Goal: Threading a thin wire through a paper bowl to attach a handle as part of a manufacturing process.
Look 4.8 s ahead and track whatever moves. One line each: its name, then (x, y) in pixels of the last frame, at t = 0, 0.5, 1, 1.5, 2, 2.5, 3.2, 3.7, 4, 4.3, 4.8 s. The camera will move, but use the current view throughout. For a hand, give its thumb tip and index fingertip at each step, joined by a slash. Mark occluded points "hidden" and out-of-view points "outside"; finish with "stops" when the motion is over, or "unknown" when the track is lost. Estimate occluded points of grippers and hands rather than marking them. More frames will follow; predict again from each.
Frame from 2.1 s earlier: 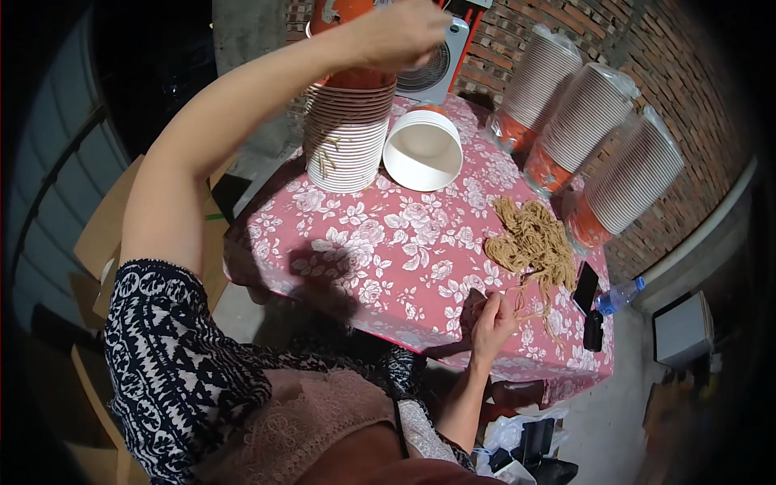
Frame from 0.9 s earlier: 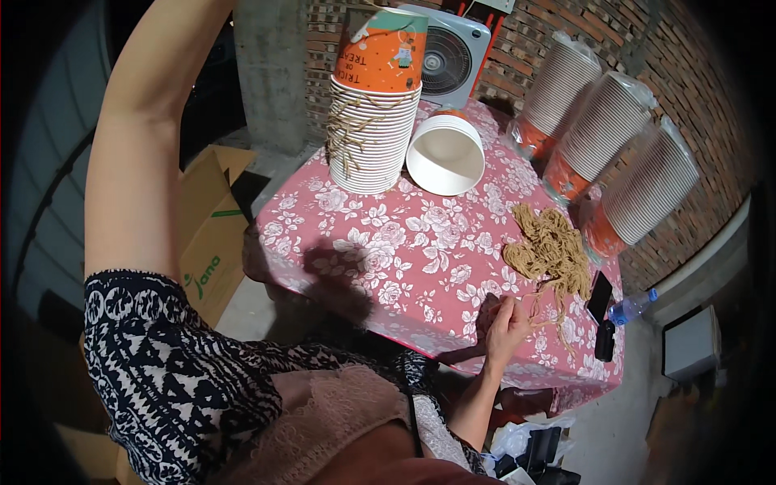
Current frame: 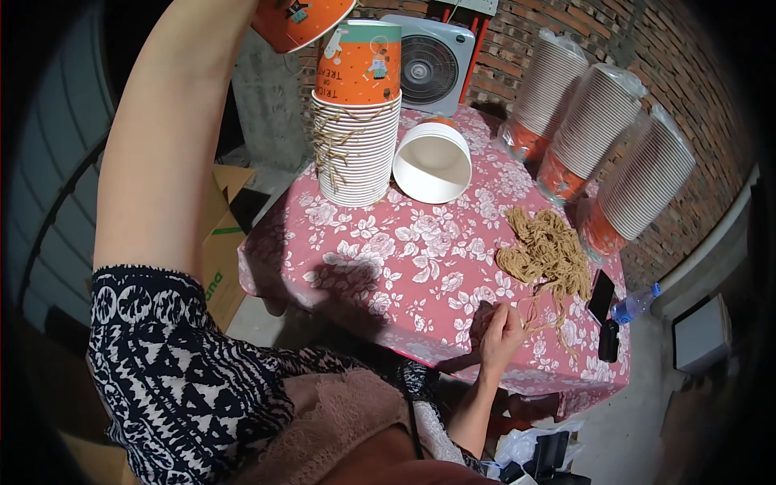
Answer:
orange paper bucket with twine handle: (301, 19) (271, 13) (345, 26) (373, 56) (367, 77) (368, 94) stops
orange paper bucket with white interior: (432, 167) (432, 167) (432, 167) (432, 167) (432, 167) (432, 167) (436, 170) (445, 177) (427, 184) (423, 198) (446, 244)
left hand: outside outside outside outside/(369, 0) (355, 25)/(347, 21) (437, 140)/(448, 135) (443, 139)/(449, 135) (436, 148)/(449, 139) (422, 152)/(434, 143) (428, 153)/(446, 142) (412, 201)/(410, 213)

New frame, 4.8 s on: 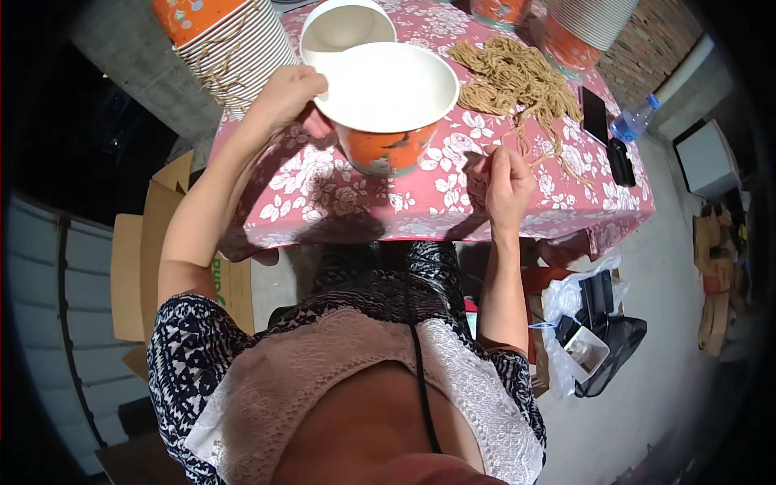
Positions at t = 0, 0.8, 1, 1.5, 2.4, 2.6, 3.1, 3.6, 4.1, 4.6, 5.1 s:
piece of tan twine: hidden (523, 162) (523, 154) (516, 140) (489, 154) (490, 153) (465, 163) (483, 165) (427, 154) (424, 141) (415, 161)
left hand: (325, 81)/(333, 95) (341, 194)/(351, 211) (351, 200)/(362, 215) (345, 202)/(362, 220) (464, 204)/(465, 189) (459, 202)/(463, 201) (411, 195)/(394, 206) (325, 146)/(332, 171) (339, 90)/(341, 104) (404, 134)/(418, 131) (399, 115)/(384, 122)
right hand: (500, 150)/(486, 155) (537, 190)/(539, 185) (525, 180)/(528, 175) (512, 172)/(513, 167) (475, 199)/(481, 193) (470, 205)/(477, 199) (418, 211)/(421, 203) (425, 183)/(429, 189) (427, 159)/(432, 168) (418, 150)/(424, 156) (414, 199)/(416, 195)

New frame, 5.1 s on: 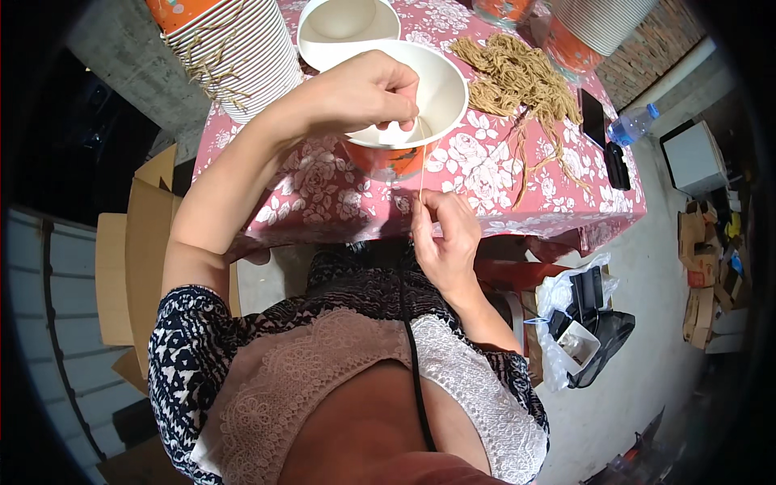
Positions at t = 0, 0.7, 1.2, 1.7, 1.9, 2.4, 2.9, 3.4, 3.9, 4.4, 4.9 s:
orange paper bucket with white interior: (393, 105) (395, 117) stops
piece of tan twine: (423, 164) (449, 155) (452, 161) (466, 142) (464, 135) (455, 146) (466, 151) (462, 164) (454, 169) (452, 167) (459, 164)
left hand: (410, 117)/(395, 124) (445, 128)/(440, 135) (459, 119)/(446, 126) (452, 150)/(450, 153) (453, 142)/(447, 147) (452, 146)/(452, 144) (460, 150)/(458, 145) (456, 152)/(455, 153) (445, 160)/(452, 161) (456, 155)/(467, 146) (455, 159)/(467, 144)
right hand: (421, 203)/(424, 199) (464, 184)/(467, 163) (474, 193)/(464, 185) (493, 157)/(482, 144) (489, 150)/(481, 139) (454, 158)/(465, 153) (487, 179)/(483, 180) (498, 163)/(482, 152) (480, 164)/(466, 148) (447, 171)/(458, 155) (464, 176)/(462, 160)

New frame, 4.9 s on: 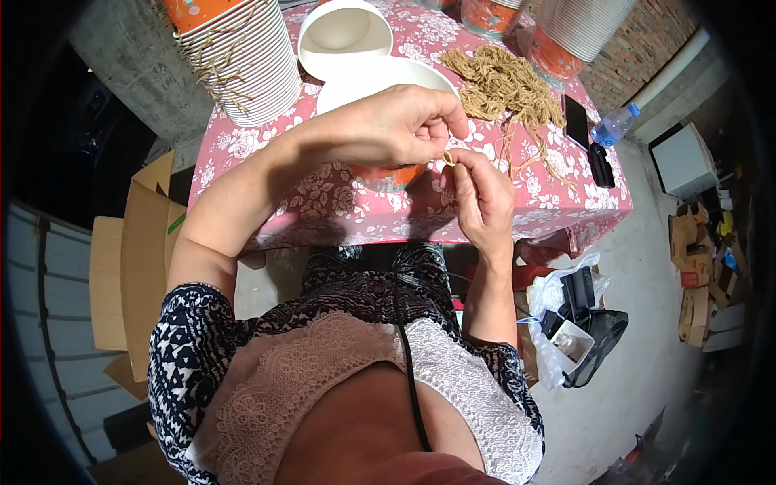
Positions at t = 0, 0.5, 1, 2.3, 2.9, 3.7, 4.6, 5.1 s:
left hand: (443, 153)/(455, 141) (438, 155)/(456, 151) (441, 153)/(457, 146) (426, 137)/(455, 128) (423, 175)/(422, 149) (406, 159)/(414, 152) (418, 140)/(415, 137) (421, 144)/(423, 141)
right hand: (452, 171)/(450, 156) (451, 169)/(447, 156) (433, 163)/(446, 155) (441, 159)/(438, 158) (444, 159)/(436, 159) (441, 162)/(441, 152) (433, 162)/(435, 154) (433, 158)/(435, 152)

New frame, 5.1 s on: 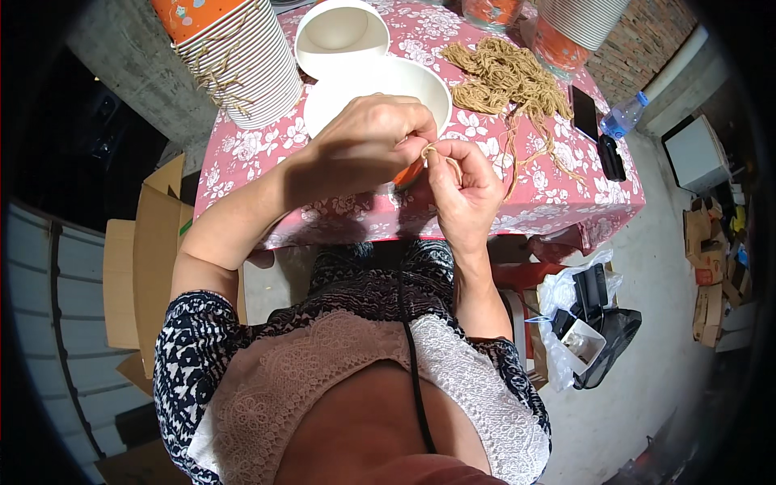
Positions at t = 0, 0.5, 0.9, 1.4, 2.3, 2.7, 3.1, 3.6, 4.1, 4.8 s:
orange paper bucket with white interior: (378, 115) (378, 115) (378, 115) (378, 115) (378, 115) (378, 115) (378, 115) (378, 115) (378, 115) (407, 120)
piece of tan twine: (432, 153) (428, 148) (429, 154) (434, 158) (442, 155) (440, 152) (446, 164) (454, 145) (465, 134) (479, 125)
left hand: (415, 140)/(418, 136) (413, 148)/(418, 144) (417, 151)/(418, 152) (421, 148)/(420, 152) (421, 147)/(426, 140) (415, 137)/(416, 133) (434, 157)/(443, 140) (434, 137)/(437, 133) (404, 94)/(415, 84) (348, 71)/(334, 72)
right hand: (429, 154)/(431, 148) (431, 154)/(432, 148) (434, 152)/(439, 147) (428, 165)/(441, 157) (456, 168)/(458, 170) (463, 169)/(465, 174) (461, 175)/(458, 178) (479, 153)/(471, 164) (511, 137)/(495, 145) (498, 183)/(476, 186)

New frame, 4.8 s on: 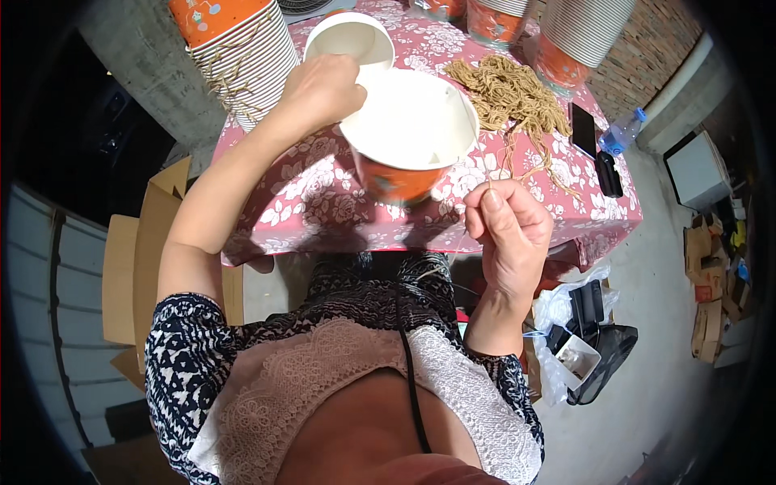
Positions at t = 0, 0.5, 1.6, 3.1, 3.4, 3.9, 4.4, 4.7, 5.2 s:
orange paper bucket with white interior: (406, 133) (390, 132) (395, 132) (395, 132) (407, 121) (409, 119) (405, 121) (401, 126) (389, 135)
piece of tan twine: (473, 139) (429, 113) (441, 150) (440, 138) (448, 132) (447, 128) (445, 127) (442, 130) (430, 131)
left hand: (352, 84)/(339, 85) (334, 117)/(334, 137) (400, 233)/(396, 231) (358, 148)/(358, 146) (390, 140)/(409, 127) (404, 140)/(415, 135) (402, 145)/(414, 139) (403, 153)/(416, 151) (392, 166)/(384, 168)
right hand: (489, 195)/(469, 198) (483, 180)/(456, 179) (410, 234)/(415, 213) (420, 186)/(429, 197) (415, 180)/(421, 186) (425, 184)/(432, 193) (424, 176)/(431, 184) (421, 176)/(429, 183) (415, 185)/(423, 183)

